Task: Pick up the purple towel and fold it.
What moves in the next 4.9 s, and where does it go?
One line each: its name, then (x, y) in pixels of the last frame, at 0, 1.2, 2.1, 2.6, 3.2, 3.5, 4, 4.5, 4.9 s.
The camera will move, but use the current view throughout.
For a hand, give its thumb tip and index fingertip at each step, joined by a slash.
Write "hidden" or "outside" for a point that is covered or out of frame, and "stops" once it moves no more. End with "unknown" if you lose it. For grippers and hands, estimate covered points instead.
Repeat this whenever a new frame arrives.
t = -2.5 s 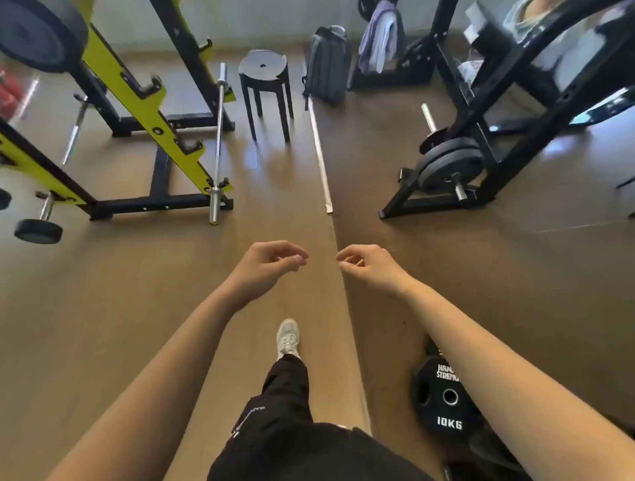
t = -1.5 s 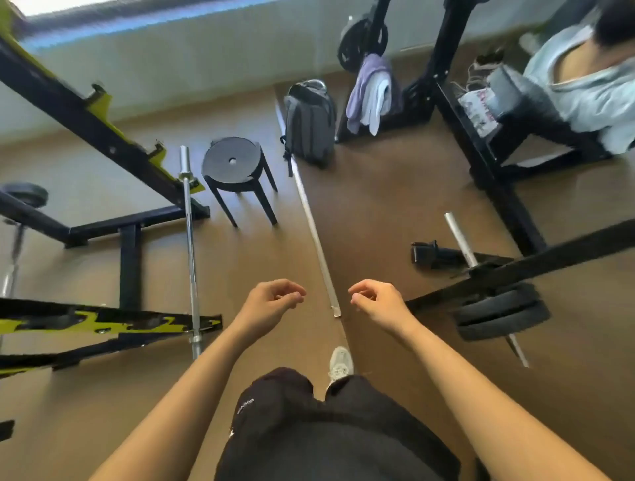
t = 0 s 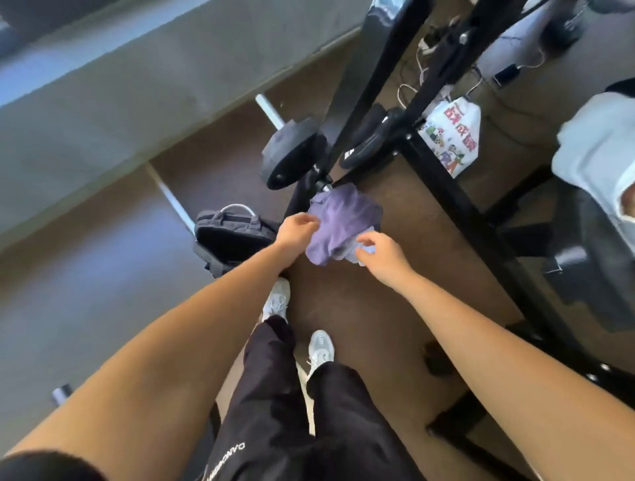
purple towel: (335, 223) (326, 211) (186, 233) (152, 270) (180, 295) (178, 335) (171, 346) (182, 345) (186, 338)
left hand: (316, 228)/(321, 227) (303, 218)/(290, 208) (54, 231)/(64, 227) (69, 245)/(60, 253) (166, 301)/(174, 285) (163, 333)/(169, 322) (162, 325)/(153, 329) (167, 321)/(173, 321) (175, 318)/(184, 318)
right hand: (358, 253)/(359, 244) (337, 216)/(358, 221) (261, 233)/(275, 246) (211, 267)/(215, 280) (186, 303)/(185, 286) (175, 336)/(171, 326) (173, 338)/(170, 337) (167, 333)/(164, 328) (171, 326)/(170, 321)

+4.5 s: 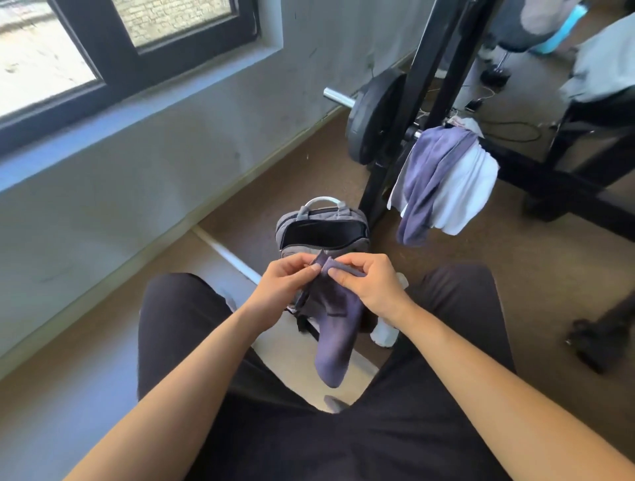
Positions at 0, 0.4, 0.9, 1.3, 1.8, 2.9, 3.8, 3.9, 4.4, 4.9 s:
purple towel: (335, 315) (334, 309) (334, 296) (359, 299) (350, 290) (311, 282) (334, 294) (335, 296) (321, 296) (326, 304)
left hand: (318, 268)/(325, 270) (323, 270)/(332, 270) (319, 280)/(315, 273) (327, 294)/(334, 279) (330, 297)/(323, 296) (243, 259)/(235, 243) (329, 269)/(325, 278) (330, 271)/(328, 280) (327, 290)/(325, 281) (315, 289)/(323, 281)
right hand: (330, 272)/(326, 263) (327, 270)/(324, 264) (334, 266)/(334, 266) (345, 264)/(345, 255) (362, 254)/(361, 250) (379, 255)/(381, 253) (336, 271)/(340, 273) (334, 276)/(336, 275) (331, 284)/(331, 260) (343, 275)/(340, 269)

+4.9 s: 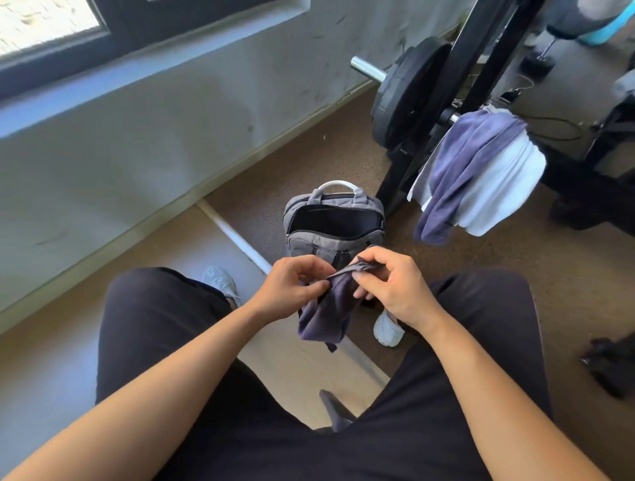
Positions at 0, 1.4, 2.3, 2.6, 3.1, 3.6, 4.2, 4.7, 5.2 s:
purple towel: (333, 303) (372, 271) (347, 264) (355, 264) (330, 264) (332, 264) (328, 261) (328, 269) (333, 275)
left hand: (323, 284)/(333, 276) (322, 299)/(318, 302) (262, 269)/(273, 268) (274, 273)/(283, 273) (276, 222)/(291, 247) (266, 234)/(256, 234) (295, 271)/(292, 220) (324, 273)/(321, 226) (303, 251)/(305, 232)
right hand: (356, 273)/(354, 266) (420, 249)/(414, 239) (401, 224)/(401, 226) (411, 223)/(412, 224) (401, 232)/(397, 239) (404, 236)/(409, 231) (364, 275)/(372, 227) (326, 286)/(332, 236) (345, 269)/(337, 234)

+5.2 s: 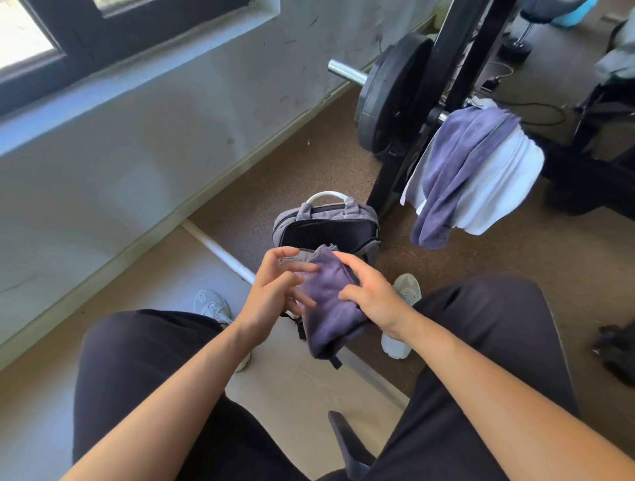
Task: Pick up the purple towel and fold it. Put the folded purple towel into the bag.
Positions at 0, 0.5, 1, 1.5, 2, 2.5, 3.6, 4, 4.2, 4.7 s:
purple towel: (330, 303) (323, 275) (326, 323) (331, 274) (329, 274) (325, 294) (346, 225) (352, 227) (353, 256) (328, 278)
left hand: (296, 280)/(296, 257) (313, 278)/(315, 276) (315, 321)/(330, 286) (311, 281)/(311, 269) (296, 282)/(309, 257) (315, 293)/(309, 269) (311, 241)/(316, 213) (322, 274)/(324, 232) (325, 284)/(317, 233) (322, 282)/(318, 227)
right hand: (343, 295)/(331, 255) (350, 287)/(354, 233) (341, 313)/(326, 281) (350, 266)/(346, 254) (364, 268)/(349, 251) (343, 288)/(356, 283) (364, 227)/(363, 218) (355, 242)/(357, 228) (368, 269)/(373, 262) (346, 284)/(338, 269)

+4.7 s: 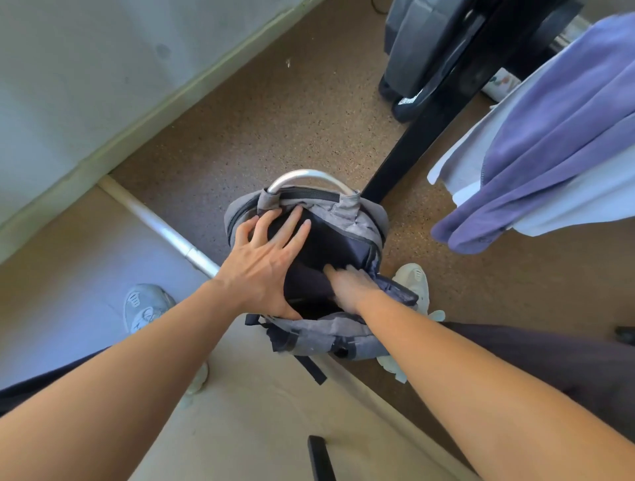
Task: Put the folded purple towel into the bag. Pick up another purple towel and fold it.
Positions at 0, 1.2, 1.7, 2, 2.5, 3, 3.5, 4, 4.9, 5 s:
purple towel: (556, 134) (556, 134) (571, 119) (578, 93) (525, 119) (407, 310) outside (404, 382) (324, 366) (330, 357)
gray backpack: (313, 276) (374, 276) hidden hidden hidden hidden hidden hidden hidden hidden
left hand: (308, 321)/(303, 222) (327, 254)/(321, 233) (502, 174)/(497, 159) (595, 132)/(562, 141) (585, 35)/(629, 48) (550, 306)/(474, 307) (327, 414)/(315, 397) (291, 439)/(311, 458) (110, 338)/(145, 359) (121, 334)/(164, 319)
right hand: (339, 294)/(328, 269) (512, 188)/(515, 196) (567, 149)/(585, 136) (599, 148)/(608, 103) (577, 149)/(632, 76) (524, 272)/(479, 206) outside outside/(501, 452) (491, 352)/(474, 357) (518, 346)/(489, 345)

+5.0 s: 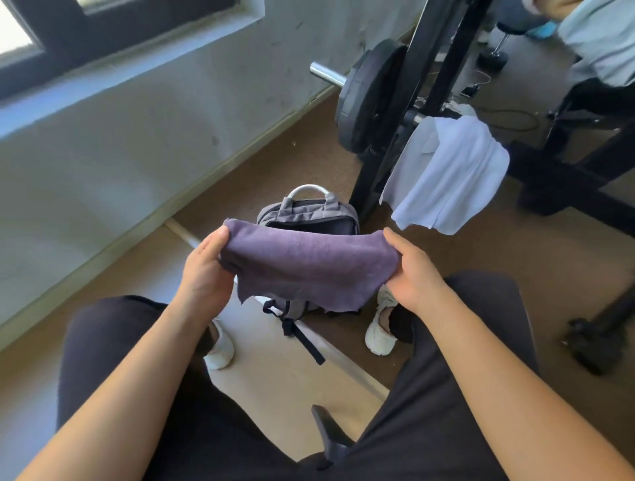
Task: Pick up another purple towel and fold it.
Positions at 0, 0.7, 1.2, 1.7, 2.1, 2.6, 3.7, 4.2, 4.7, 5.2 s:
purple towel: (310, 264) (302, 272) (303, 262) (312, 280) (303, 290) (311, 289) (292, 285) (283, 276) (318, 282) (305, 262)
left hand: (226, 228)/(239, 229) (216, 237)/(219, 235) (211, 236)/(213, 232) (265, 258)/(252, 248) (302, 273)/(297, 276) (283, 271)/(291, 265) (277, 247)/(277, 258) (219, 220)/(257, 225) (296, 260)/(300, 269) (286, 260)/(283, 247)
right hand: (379, 232)/(372, 237) (385, 239)/(384, 244) (389, 233)/(386, 225) (365, 250)/(366, 234) (320, 275)/(319, 253) (332, 266)/(325, 257) (340, 249)/(329, 257) (318, 276)/(307, 277) (350, 247)/(335, 250) (343, 256)/(343, 229)

